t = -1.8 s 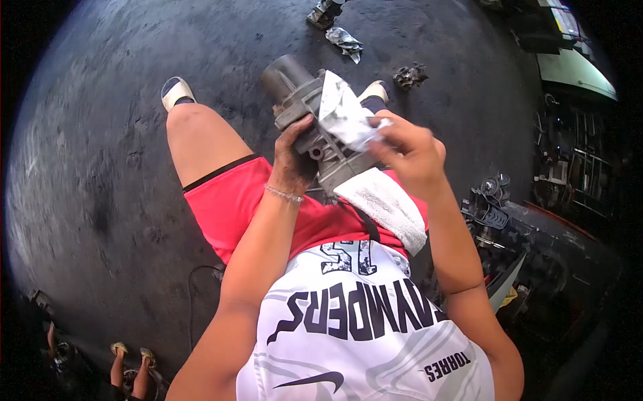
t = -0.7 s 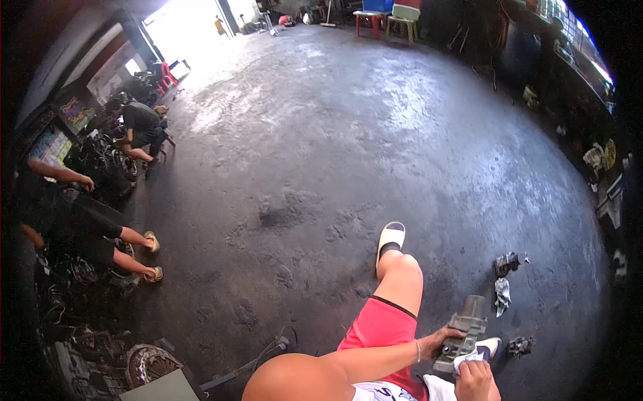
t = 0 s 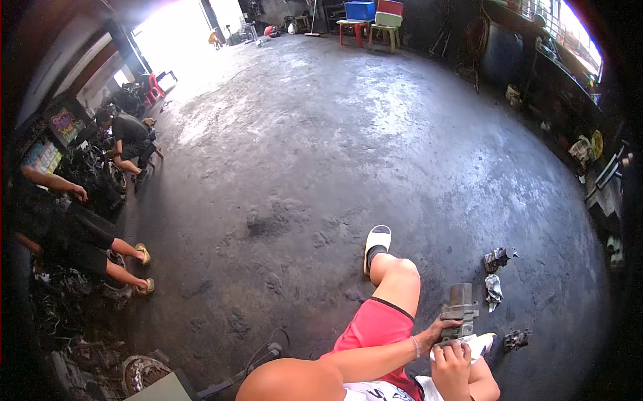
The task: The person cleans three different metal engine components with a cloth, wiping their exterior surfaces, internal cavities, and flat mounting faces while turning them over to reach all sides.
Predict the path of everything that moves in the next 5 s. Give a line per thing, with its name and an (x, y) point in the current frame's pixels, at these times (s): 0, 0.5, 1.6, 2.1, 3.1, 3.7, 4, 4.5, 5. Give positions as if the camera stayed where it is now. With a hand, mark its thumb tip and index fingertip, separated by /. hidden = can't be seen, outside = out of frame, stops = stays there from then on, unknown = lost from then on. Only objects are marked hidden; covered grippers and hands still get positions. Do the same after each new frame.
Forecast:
gray metal valve housing with cylindrical end: (460, 319) (459, 318) (461, 335) (472, 341) (470, 333) (471, 336) (472, 335) (459, 312) (436, 325)
white wiping cloth: (464, 346) (456, 345) hidden (443, 334) (447, 314) (450, 321) (458, 322) (470, 331) (467, 349)
left hand: (459, 322)/(465, 320) (460, 320)/(464, 315) (464, 338)/(472, 314) (460, 322)/(465, 303) (454, 312)/(454, 311) (456, 317)/(451, 313) (472, 322)/(464, 309) (457, 323)/(450, 300) (430, 304)/(441, 315)
right hand: (438, 360)/(441, 347) (444, 367)/(445, 355) (469, 342)/(480, 329) (460, 339)/(464, 323) (456, 344)/(450, 330) (465, 332)/(456, 317) (469, 323)/(459, 309) (460, 330)/(458, 323) (476, 344)/(473, 339)

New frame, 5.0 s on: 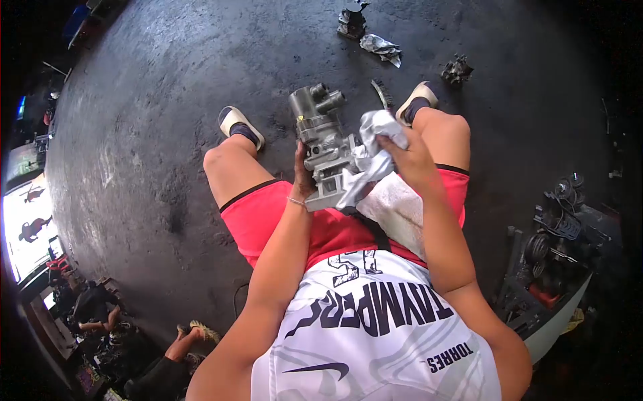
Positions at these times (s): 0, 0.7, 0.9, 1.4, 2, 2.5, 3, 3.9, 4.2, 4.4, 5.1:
gray metal valve housing with cylindrical end: (325, 148) (336, 126) (330, 117) (336, 135) (355, 156) (347, 150) (354, 138) (312, 144) (318, 143) (315, 142) (302, 133)
white wiping cloth: (374, 150) (342, 154) (338, 141) (398, 108) (318, 80) (326, 84) (375, 89) (321, 120) (381, 115) (392, 108) (349, 110)
left hand: (291, 141)/(322, 134) (315, 137)/(347, 130) (315, 131)/(342, 121) (304, 131)/(337, 113) (323, 125)/(349, 114) (322, 132)/(359, 131) (319, 134)/(338, 131) (274, 139)/(306, 123) (277, 138)/(318, 114) (270, 142)/(314, 110) (269, 140)/(297, 114)
right hand: (378, 138)/(373, 132) (359, 184)/(345, 149) (354, 168)/(341, 139) (412, 110)/(401, 101) (306, 117)/(302, 81) (321, 76)/(318, 85) (380, 131)/(374, 115) (321, 156)/(322, 134) (385, 93)/(374, 94) (423, 89)/(397, 77) (358, 109)/(356, 102)

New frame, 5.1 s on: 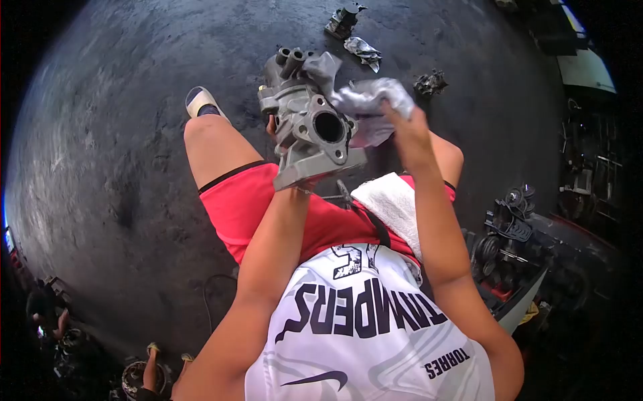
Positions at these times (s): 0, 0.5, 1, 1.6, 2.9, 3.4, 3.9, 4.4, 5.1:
gray metal valve housing with cylindrical end: (305, 118) (337, 137) (354, 149) (359, 124) (350, 173) (352, 173) (354, 144) (351, 88) (333, 78)
white wiping cloth: (368, 102) (328, 61) (384, 92) (383, 126) (310, 121) (329, 126) (323, 99) (338, 38) (360, 31)
left hand: (268, 120)/(302, 98) (304, 117)/(345, 113) (335, 133)/(352, 126) (346, 125)/(362, 122) (311, 114)/(311, 102) (334, 118)/(320, 108) (338, 115)/(342, 100) (317, 49)/(352, 57) (321, 46)/(348, 66)
right hand: (380, 103)/(373, 96) (331, 65)/(333, 51) (381, 131)/(357, 104) (404, 127)/(374, 96) (337, 144)/(336, 113) (349, 144)/(351, 130) (340, 109)/(343, 76) (345, 33)/(356, 30) outside

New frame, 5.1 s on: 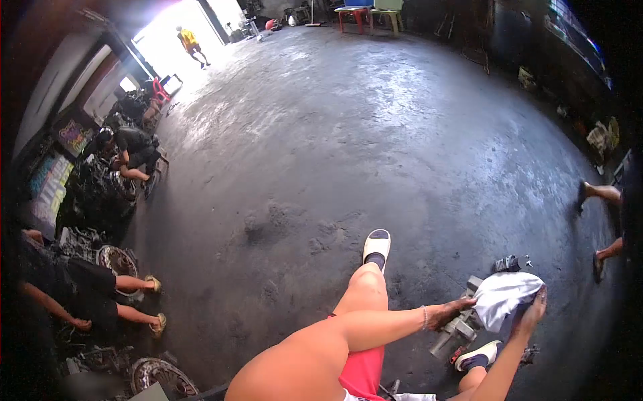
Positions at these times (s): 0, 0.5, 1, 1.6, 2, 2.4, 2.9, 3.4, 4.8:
gray metal valve housing with cylindrical end: (464, 321) (452, 329) (429, 359) (439, 352) (450, 339) (452, 328) (451, 337) (419, 376) (456, 389)
white wiping cloth: (504, 298) (477, 317) (460, 345) (461, 309) (458, 307) (469, 289) (472, 309) (458, 362) outside
left hand: (476, 299)/(478, 319) (465, 322)/(473, 300) (450, 346)/(473, 329) (451, 327)/(471, 321) (461, 311)/(475, 318) (454, 291)/(474, 313) (463, 305)/(474, 311) (448, 343)/(447, 344) outside/(462, 373)
right hand: (542, 285)/(534, 280) (481, 307)/(474, 294) (475, 341)/(469, 327) (456, 334)/(469, 310) (452, 315)/(459, 295) (481, 283)/(485, 287) (470, 326)/(467, 294) (458, 381)/(456, 342) (450, 392)/(432, 358)

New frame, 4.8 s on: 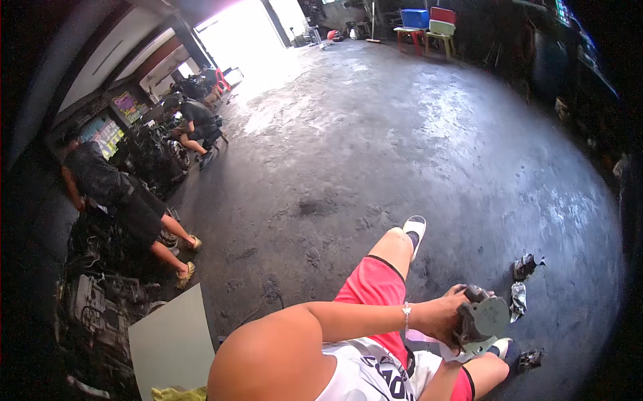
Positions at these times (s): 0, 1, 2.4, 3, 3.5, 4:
gray metal valve housing with cylindrical end: (480, 321) (477, 302) (454, 341) (472, 314) (466, 317) (474, 315)
white wiping cloth: (442, 349) (477, 363) (478, 331) (482, 311) (474, 323) (566, 305)
left hand: (446, 352)/(484, 309) (466, 284)/(482, 294) (474, 340)/(483, 329) (469, 297)/(487, 308) (464, 285)/(487, 312) (469, 277)/(491, 306)
right hand: (477, 315)/(460, 282) (511, 383)/(514, 379) (468, 300)/(469, 295) (493, 306)/(496, 299) (475, 328)/(485, 305) (583, 291)/(602, 265)

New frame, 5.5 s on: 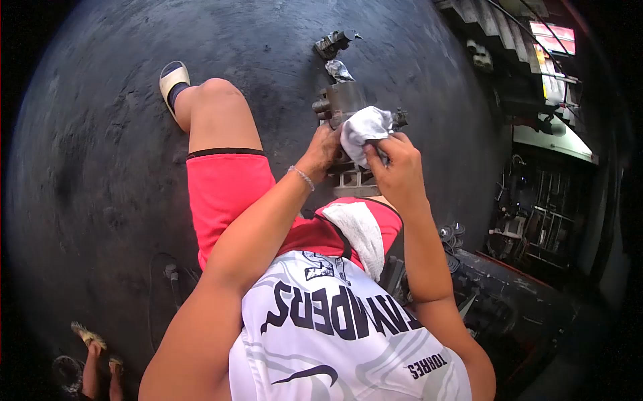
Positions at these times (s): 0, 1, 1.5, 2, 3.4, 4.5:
gray metal valve housing with cylindrical end: (348, 140) (351, 143) (363, 153) (347, 158) (341, 163) (330, 160)
white wiping cloth: (366, 132) (369, 139) (442, 148) (375, 148) (383, 132) (367, 146)
left hand: (352, 125)/(358, 127) (344, 112)/(365, 125) (335, 111)/(376, 135) (334, 111)/(375, 128) (301, 115)/(342, 125) (328, 140)/(328, 141)
right hand: (372, 151)/(371, 143) (380, 142)/(382, 130) (450, 151)/(452, 133) (370, 171)/(377, 157) (388, 130)/(394, 116) (366, 155)/(381, 143)

